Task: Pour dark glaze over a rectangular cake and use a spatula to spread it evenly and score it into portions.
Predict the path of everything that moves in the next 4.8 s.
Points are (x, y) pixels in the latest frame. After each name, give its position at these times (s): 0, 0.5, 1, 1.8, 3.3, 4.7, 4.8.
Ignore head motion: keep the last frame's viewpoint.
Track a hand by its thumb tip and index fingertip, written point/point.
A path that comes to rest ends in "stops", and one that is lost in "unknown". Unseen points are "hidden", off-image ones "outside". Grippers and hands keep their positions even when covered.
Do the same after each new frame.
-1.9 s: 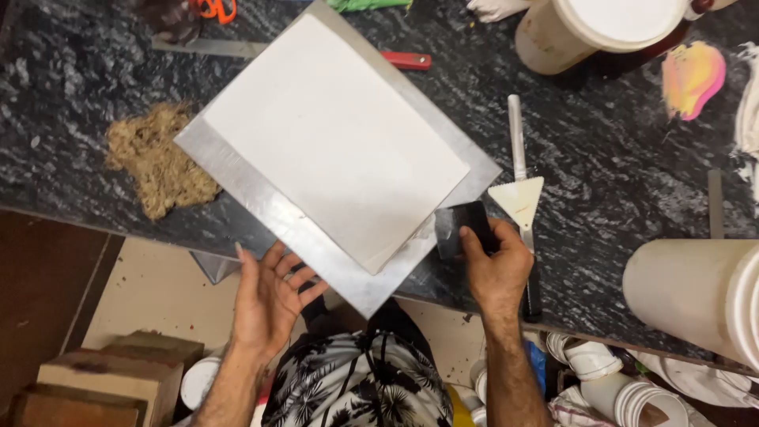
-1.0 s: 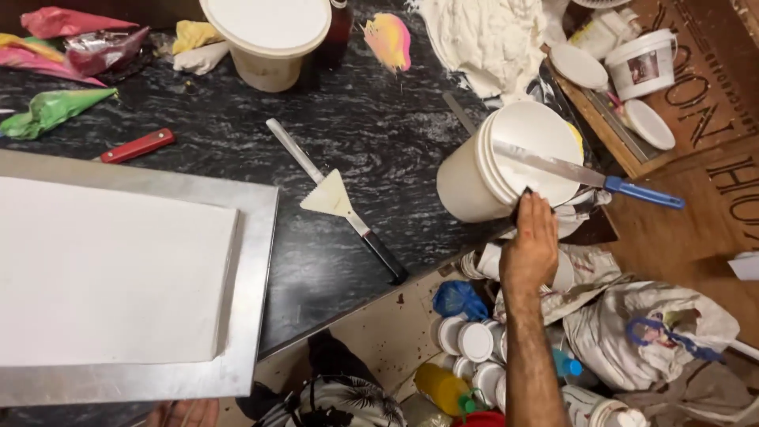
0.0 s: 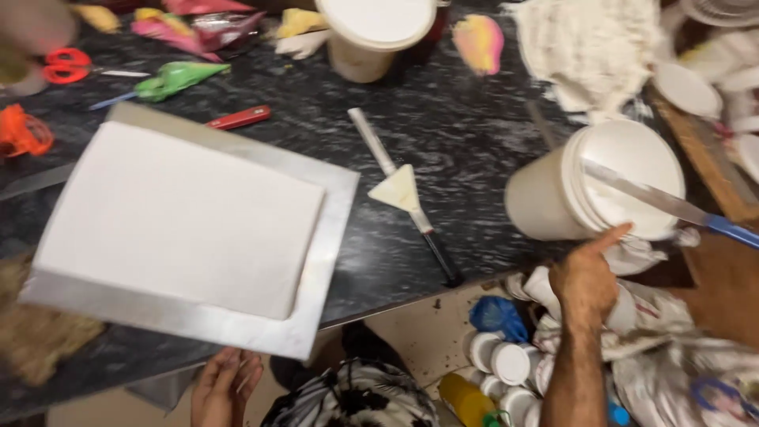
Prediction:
black scraper card: (482, 178) (431, 153) hidden hidden hidden hidden hidden
white triangular scraper: (398, 190) (398, 190) (403, 183) (275, 374) (421, 102) stops
brown rag: (42, 332) (54, 300) (136, 359) (239, 397) (421, 304) (420, 240) (408, 234)
long black-handled spatula: (410, 204) (410, 204) (410, 204) (410, 204) (410, 204) (444, 343) (437, 348)
left hand: (227, 359)/(228, 350) (78, 274)/(7, 280) (169, 310)/(130, 309) (253, 354)/(236, 346) (411, 291)/(426, 280) (429, 241)/(424, 234) (404, 224)/(394, 218)
right hand: (555, 267)/(618, 230) (456, 178)/(459, 179) (415, 203)/(422, 196) (296, 373)/(301, 379) (422, 296)/(422, 266) (447, 384)/(448, 389) (450, 408)/(447, 409)

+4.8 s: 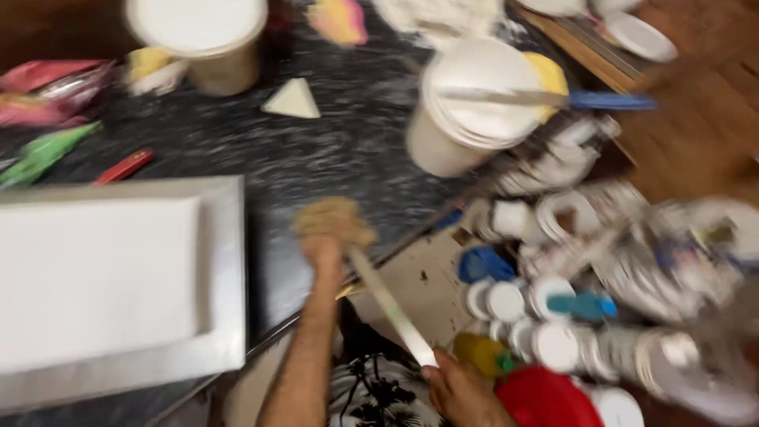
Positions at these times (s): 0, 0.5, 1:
brown rag: (334, 223) (297, 220) (285, 193)
long black-handled spatula: (397, 318) (335, 177) (309, 96)
left hand: (334, 215)/(325, 213) (296, 236)/(287, 220) (289, 206)/(273, 197)
right hand: (432, 367)/(434, 368) (357, 231)/(353, 205) (430, 312)/(432, 316)

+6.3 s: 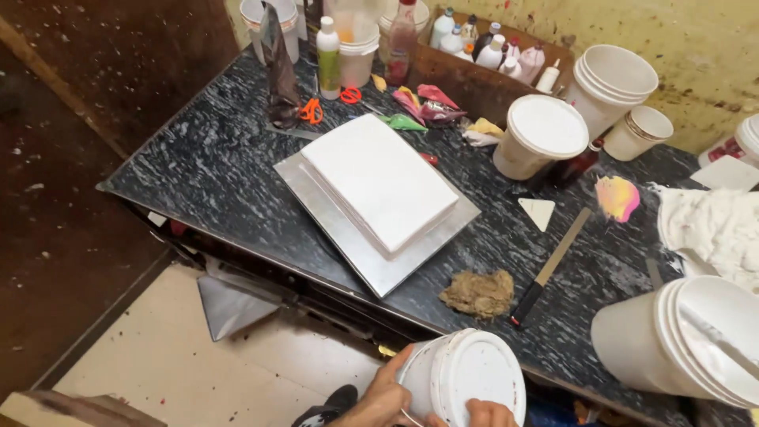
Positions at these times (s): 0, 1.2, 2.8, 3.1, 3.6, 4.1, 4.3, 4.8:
long black-handled spatula: (550, 266) (550, 266) hidden (393, 146) (382, 135) (379, 134) (379, 136) (358, 145)
white bucket of dark glaze: (451, 382) (240, 304) (258, 96) (304, 92) (320, 97) (323, 95) (322, 95) (315, 79)
glaze-stained white lid: (484, 380) (590, 276) (566, 294) stops
left hand: (404, 398)/(413, 346) (235, 366)/(229, 324) (255, 151)/(223, 127) (304, 147)/(276, 121) (326, 151)/(301, 131) (329, 152)/(305, 132) (331, 151)/(306, 131) (328, 131)/(296, 113)

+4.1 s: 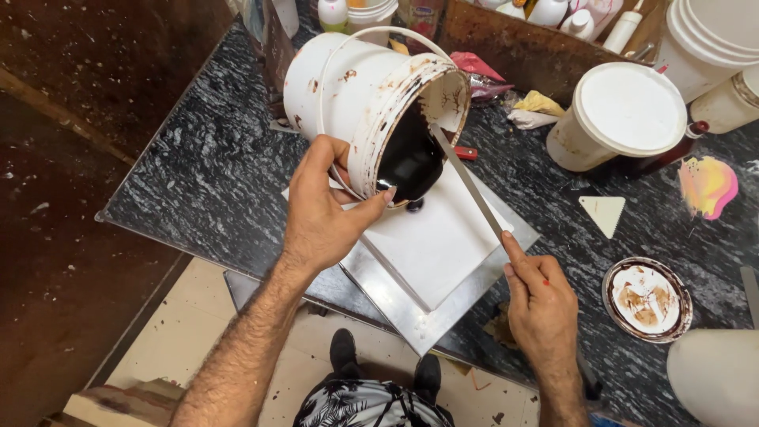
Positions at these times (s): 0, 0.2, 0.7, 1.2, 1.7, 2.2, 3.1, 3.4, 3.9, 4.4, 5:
long black-handled spatula: (480, 204) (478, 201) (454, 223) (496, 225) (508, 216) (492, 211) (461, 235) (479, 235) (519, 244) (542, 248) (460, 241)
white bucket of dark glaze: (377, 113) (376, 113) (366, 91) (368, 87) (379, 109) (392, 115) (335, 83) (201, 131) (172, 191) (165, 194) (161, 182)
left hand: (388, 191)/(356, 166) (390, 190)/(357, 165) (386, 162)/(343, 143) (369, 150)/(327, 132) (388, 175)/(352, 151) (401, 191)/(368, 166) (349, 130)/(305, 127) (187, 175)/(176, 185) (169, 225)/(158, 230) (178, 190)/(218, 180) (262, 302)/(244, 258)
right hand: (508, 267)/(505, 236) (506, 267)/(502, 236) (487, 291)/(481, 257) (520, 299)/(518, 259) (530, 293)/(532, 254) (517, 279)/(517, 245) (491, 308)/(487, 273) (503, 314)/(504, 276) (545, 322)/(543, 293) (543, 341)/(554, 306) (485, 325)/(482, 281)

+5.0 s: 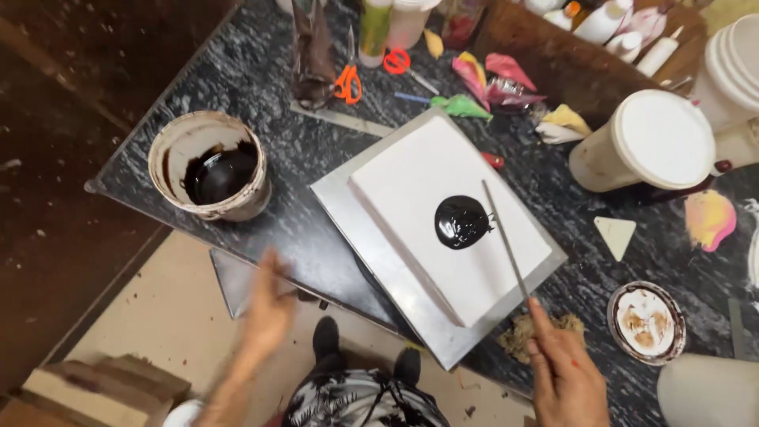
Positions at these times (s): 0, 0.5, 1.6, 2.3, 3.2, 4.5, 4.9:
white rectangular cake on silver board: (446, 228) (441, 214) (430, 224) (438, 218) (442, 219) (429, 218) (442, 212)
long black-handled spatula: (512, 261) (508, 256) (502, 226) (476, 272) (489, 262) (453, 272) (510, 261)
left hand: (295, 296)/(280, 249) (416, 338)/(409, 300) (362, 333)/(350, 279) (363, 346)/(363, 298) (341, 320)/(347, 274) (424, 375)/(406, 322) (380, 359)/(380, 301)
right hand: (530, 346)/(533, 304) (523, 336)/(526, 298) (524, 290)/(518, 261) (512, 346)/(503, 309) (518, 336)/(512, 304) (499, 339)/(481, 301) (537, 337)/(529, 301)

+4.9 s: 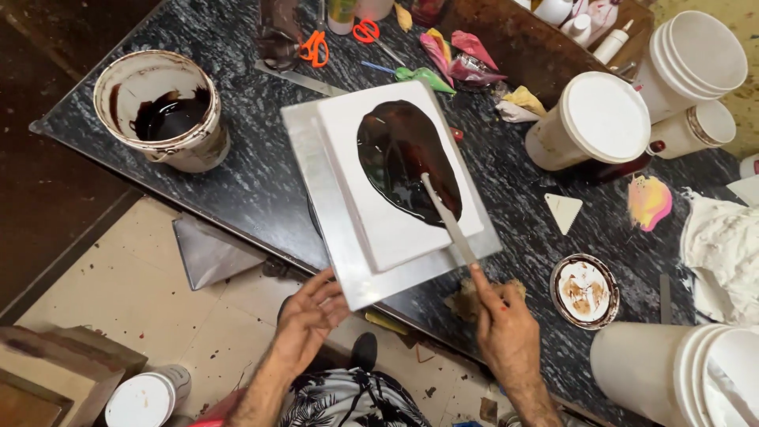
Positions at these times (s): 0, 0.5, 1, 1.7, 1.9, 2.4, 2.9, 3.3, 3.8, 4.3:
white rectangular cake on silver board: (395, 184) (391, 181) (388, 177) (386, 189) (381, 193) (385, 190) (380, 181) (382, 184) (383, 181) (387, 177)
long black-handled spatula: (455, 231) (460, 209) (469, 209) (407, 219) (472, 187) (409, 222) (399, 221) (467, 190) (375, 239) (455, 235)
left hand: (327, 323)/(332, 270) (371, 328)/(362, 279) (352, 313)/(357, 280) (311, 311)/(314, 263) (315, 316)/(315, 267) (320, 316)/(316, 269) (323, 317)/(322, 265) (327, 315)/(321, 266) (352, 316)/(332, 268) (321, 312)/(316, 290)
right hand: (477, 303)/(471, 268) (480, 275)/(475, 245) (485, 280)/(485, 244) (449, 282)/(432, 251) (485, 247)/(482, 219) (448, 287)/(430, 252) (434, 284)/(425, 250) (482, 255)/(475, 221) (419, 299)/(402, 265) (476, 307)/(471, 272)

